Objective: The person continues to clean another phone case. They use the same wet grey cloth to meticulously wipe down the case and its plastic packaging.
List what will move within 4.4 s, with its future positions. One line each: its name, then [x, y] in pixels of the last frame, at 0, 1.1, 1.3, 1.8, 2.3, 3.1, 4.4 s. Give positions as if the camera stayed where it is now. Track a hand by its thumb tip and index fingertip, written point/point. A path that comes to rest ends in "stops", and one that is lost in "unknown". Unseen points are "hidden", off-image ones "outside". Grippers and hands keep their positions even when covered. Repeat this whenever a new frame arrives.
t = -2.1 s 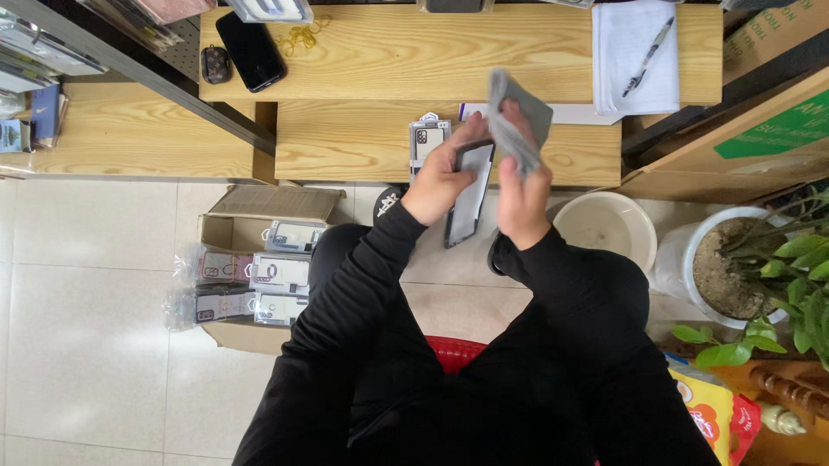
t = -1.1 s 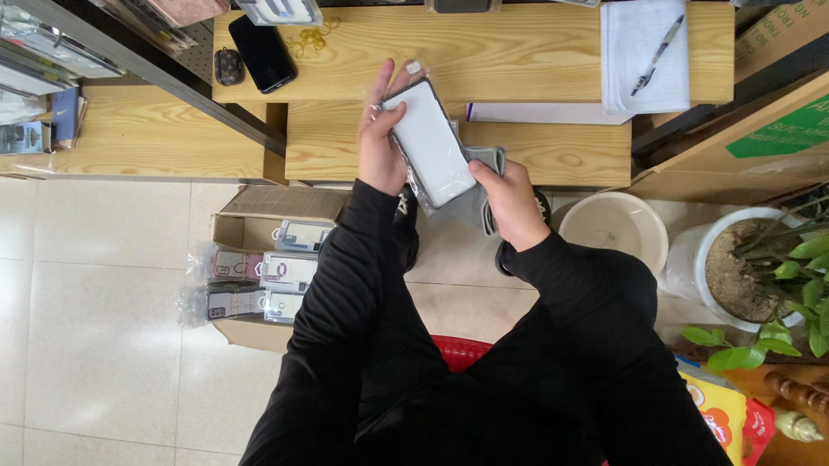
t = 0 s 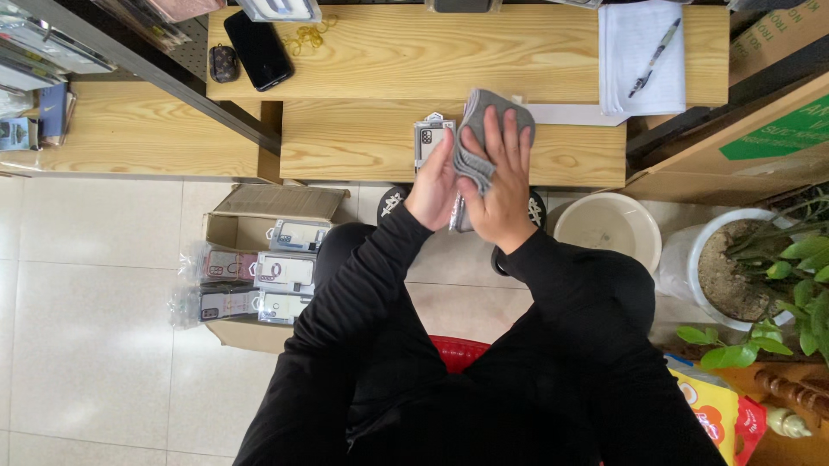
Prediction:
grey cleaning cloth: [492, 132] [492, 158] [494, 155] [465, 155] [549, 97] [566, 117] [520, 135]
black-edged phone case in plastic sleeve: [461, 194] [461, 129] [460, 136] [471, 103] [513, 178] [467, 67] [467, 57]
left hand: [449, 132]/[492, 123] [459, 134]/[463, 124] [454, 124]/[472, 125] [402, 120]/[461, 105] [501, 224]/[528, 163] [460, 125]/[466, 79] [489, 95]/[487, 109]
right hand: [463, 184]/[466, 130] [509, 165]/[488, 154] [497, 165]/[478, 146] [433, 208]/[431, 162] [565, 114]/[540, 104] [621, 105]/[590, 95] [569, 114]/[552, 126]

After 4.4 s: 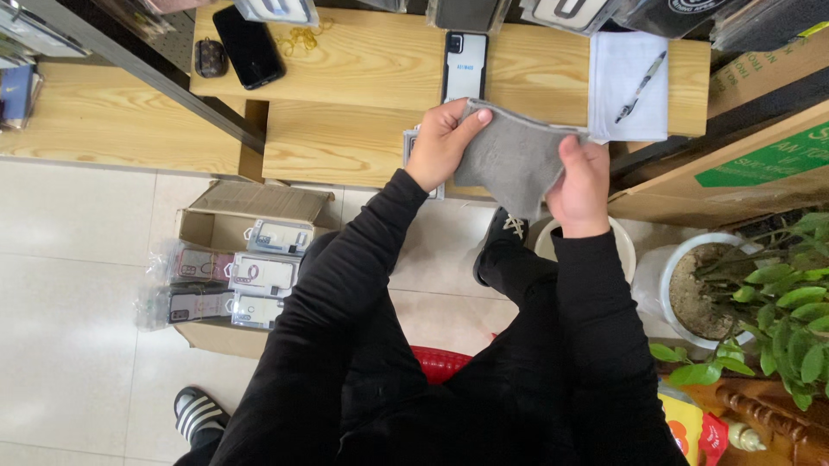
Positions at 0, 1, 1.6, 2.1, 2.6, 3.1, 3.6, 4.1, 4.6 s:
grey cleaning cloth: [516, 155] [552, 135] [563, 138] [611, 127] [548, 146] [541, 118] [502, 129] [430, 179] [508, 152]
boxed phone case with dark ring: [417, 162] [427, 161] [430, 174] [538, 167] [487, 161] [480, 172] [472, 201] [418, 117] [466, 184]
left hand: [487, 113]/[485, 126] [440, 203]/[416, 173] [455, 223]/[415, 174] [534, 242]/[505, 158] [484, 187]/[484, 155] [473, 159]/[486, 140] [469, 167]/[499, 167] [372, 108]/[440, 104] [467, 185]/[464, 113]
right hand: [566, 138]/[548, 149] [614, 105]/[588, 107] [626, 106]/[600, 112] [664, 128]/[637, 128] [530, 126]/[517, 135] [544, 171]/[539, 111] [475, 182]/[486, 127] [419, 242]/[402, 201] [522, 204]/[507, 143]

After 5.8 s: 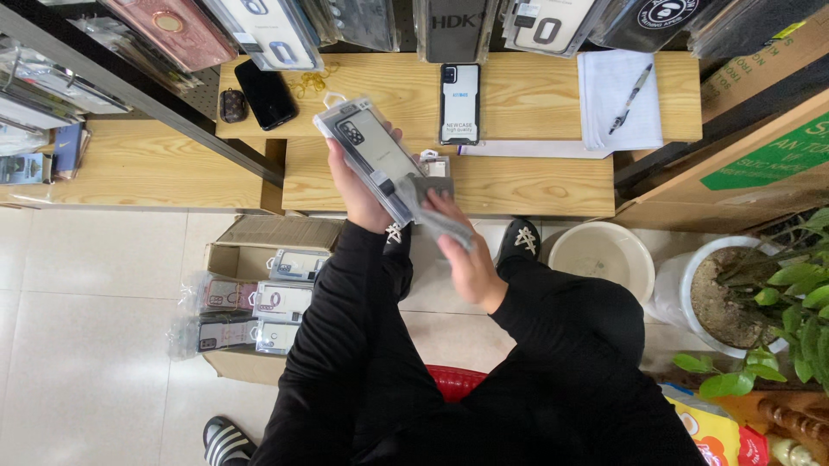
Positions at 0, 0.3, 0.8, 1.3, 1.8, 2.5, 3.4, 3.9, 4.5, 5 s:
grey cleaning cloth: [435, 210] [486, 199] [488, 200] [501, 159] [481, 203] [508, 177] [509, 176] [510, 179] [508, 177] [475, 218]
boxed phone case with dark ring: [372, 159] [441, 163] [450, 164] [488, 207] [441, 166] [477, 194] [481, 208] [479, 194] [458, 203] [394, 151]
left hand: [331, 143]/[374, 123] [468, 199]/[417, 121] [470, 206]/[440, 130] [494, 245]/[498, 175] [460, 201]/[426, 132] [483, 233]/[480, 159] [493, 247]/[485, 176] [492, 234]/[484, 167] [424, 176]/[431, 161] [346, 138]/[370, 127]
right hand: [445, 242]/[423, 211] [488, 207]/[473, 183] [499, 198]/[476, 179] [528, 170]/[496, 154] [493, 193]/[472, 184] [527, 173]/[492, 158] [530, 177]/[494, 161] [530, 169]/[499, 157] [514, 183]/[499, 151] [500, 197]/[504, 195]

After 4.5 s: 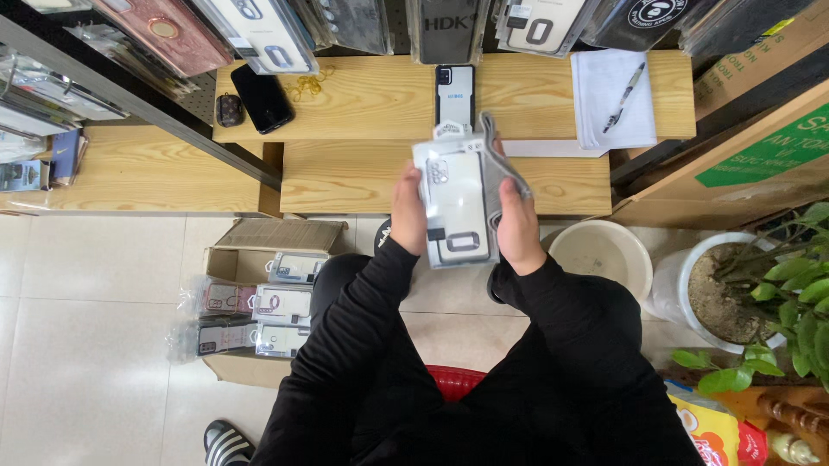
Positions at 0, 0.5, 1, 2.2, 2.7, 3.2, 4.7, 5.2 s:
grey cleaning cloth: [503, 175] [471, 216] [512, 162] [422, 225] [473, 170] [424, 222] [498, 163] [507, 192]
boxed phone case with dark ring: [455, 202] [390, 151] [474, 198] [397, 162] [465, 220] [404, 164] [484, 205] [467, 202]
left hand: [420, 175]/[427, 160] [341, 139]/[366, 127] [444, 170]/[469, 167] [355, 142]/[405, 130] [476, 176]/[467, 147] [389, 143]/[408, 158] [496, 244]/[490, 172] [479, 246]/[473, 169]
right hand: [508, 180]/[493, 149] [496, 195]/[499, 193] [510, 186]/[515, 149] [428, 262]/[399, 232] [477, 212]/[467, 169] [433, 267]/[413, 239] [530, 172]/[495, 170] [523, 169]/[486, 160]

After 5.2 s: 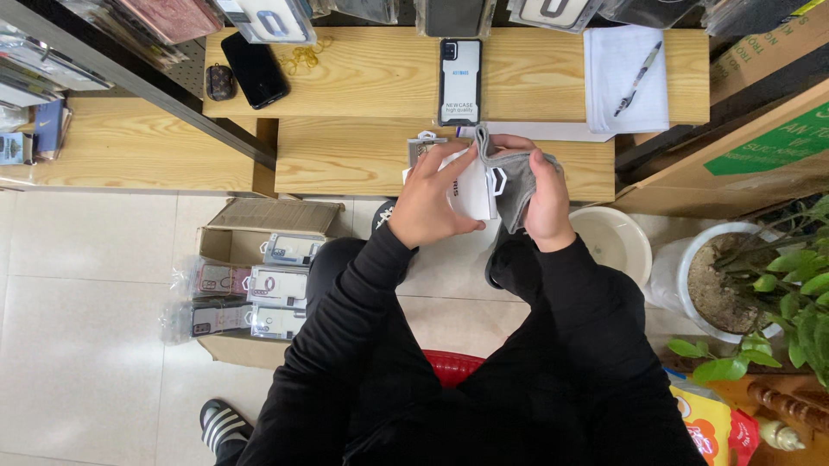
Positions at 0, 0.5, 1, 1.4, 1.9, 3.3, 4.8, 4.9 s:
grey cleaning cloth: [514, 179] [514, 177] [502, 184] [494, 188] [510, 133] [504, 181] [449, 191] [456, 187]
boxed phone case with dark ring: [471, 188] [456, 177] [452, 160] [445, 151] [435, 177] [442, 184] [398, 160] [392, 162]
left hand: [481, 234]/[478, 153] [477, 222]/[483, 148] [472, 198]/[460, 128] [473, 194]/[439, 119] [485, 211]/[478, 138] [451, 154]/[439, 120] [360, 145]/[392, 131] [343, 147]/[385, 136]
right hand: [534, 155]/[494, 145] [533, 143]/[499, 152] [524, 151]/[493, 155] [510, 156]/[479, 160] [509, 166]/[497, 128] [553, 160]/[526, 153] [431, 243]/[425, 198] [443, 231]/[438, 188]

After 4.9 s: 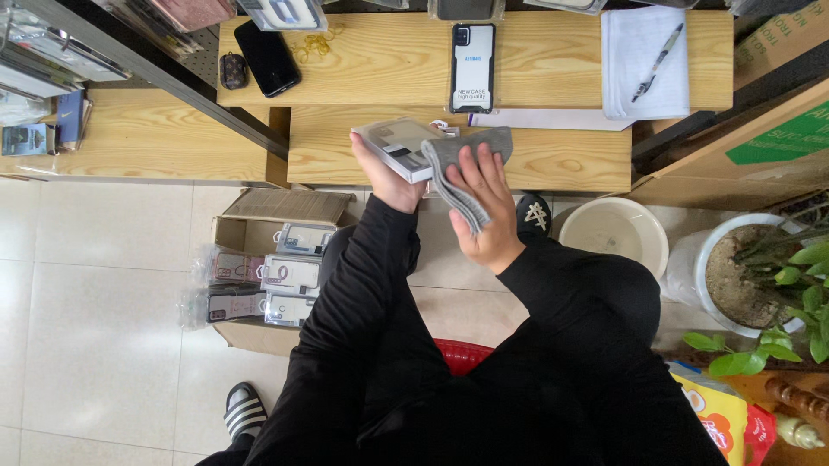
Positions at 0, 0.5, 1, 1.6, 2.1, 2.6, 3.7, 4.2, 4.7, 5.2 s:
grey cleaning cloth: [466, 171] [462, 173] [499, 179] [445, 171] [522, 127] [501, 168] [493, 150] [480, 160] [510, 127] [464, 165]
boxed phone case with dark ring: [402, 148] [402, 146] [434, 137] [442, 131] [493, 197] [472, 144] [446, 122] [428, 125] [471, 191] [460, 155]
left hand: [353, 132]/[395, 121] [357, 119]/[396, 123] [370, 127]/[401, 102] [410, 116]/[461, 109] [477, 177]/[487, 127] [484, 196]/[459, 97] [472, 176]/[415, 84] [437, 161]/[390, 82] [454, 146]/[491, 152] [431, 126]/[475, 136]
right hand: [453, 215]/[448, 172] [445, 219]/[441, 177] [508, 157]/[503, 146] [423, 241]/[410, 194] [522, 160]/[525, 106] [512, 189]/[493, 141] [510, 177]/[484, 134] [482, 167]/[473, 137] [501, 189]/[494, 124] [427, 242]/[414, 187]

